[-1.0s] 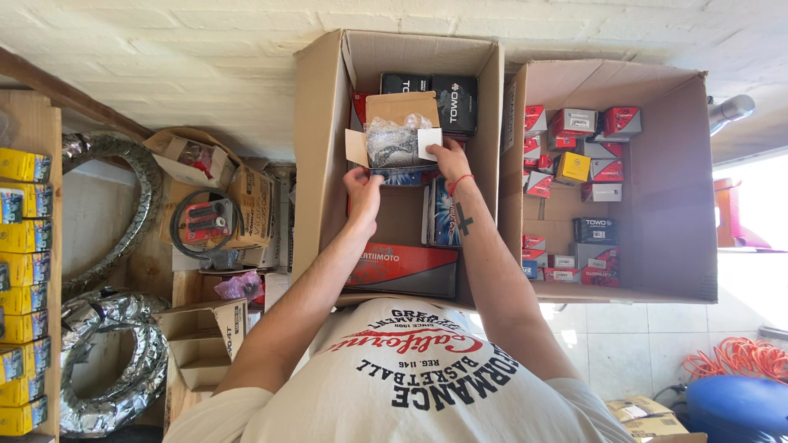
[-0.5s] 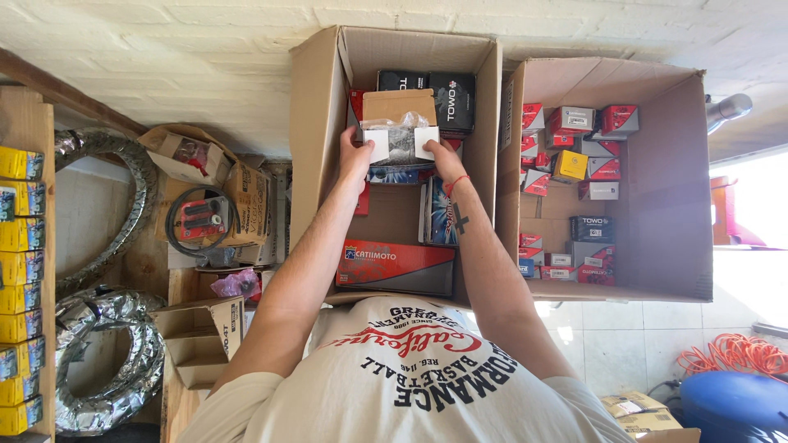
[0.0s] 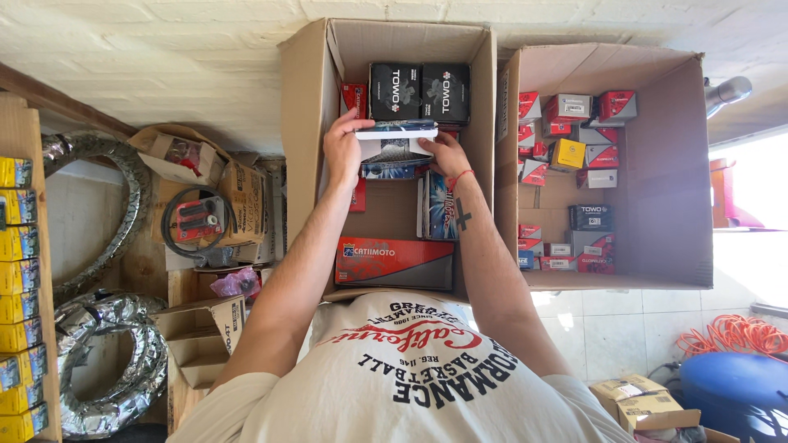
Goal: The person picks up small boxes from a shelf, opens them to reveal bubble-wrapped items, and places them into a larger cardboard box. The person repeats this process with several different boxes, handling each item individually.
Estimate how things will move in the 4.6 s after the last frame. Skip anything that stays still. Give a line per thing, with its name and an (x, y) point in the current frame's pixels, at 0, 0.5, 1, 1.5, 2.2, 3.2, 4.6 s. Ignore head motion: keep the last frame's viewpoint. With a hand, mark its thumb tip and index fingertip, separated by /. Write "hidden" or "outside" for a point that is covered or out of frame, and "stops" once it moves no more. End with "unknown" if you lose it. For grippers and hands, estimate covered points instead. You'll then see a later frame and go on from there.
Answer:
blue starburst-print Catimoto box: (396, 143) (397, 140) (401, 142) (405, 143) (403, 201) (397, 212) (400, 214)
left hand: (352, 140)/(372, 121) (375, 153)/(373, 145) (375, 166)/(380, 145) (403, 167)/(400, 127) (417, 204)/(376, 152) (416, 215)/(388, 174) (417, 222)/(377, 194)
right hand: (418, 138)/(432, 131) (431, 144)/(435, 131) (431, 156)/(433, 154) (444, 163)/(441, 150) (477, 220)/(476, 211) (471, 219)/(468, 216) (470, 222)/(465, 220)

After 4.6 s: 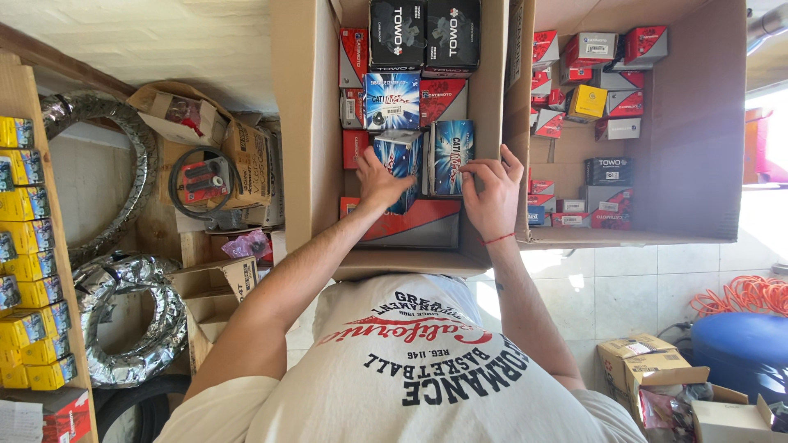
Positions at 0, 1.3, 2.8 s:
left hand: (414, 178)/(372, 149) (422, 169)/(389, 159) (418, 182)/(401, 160)

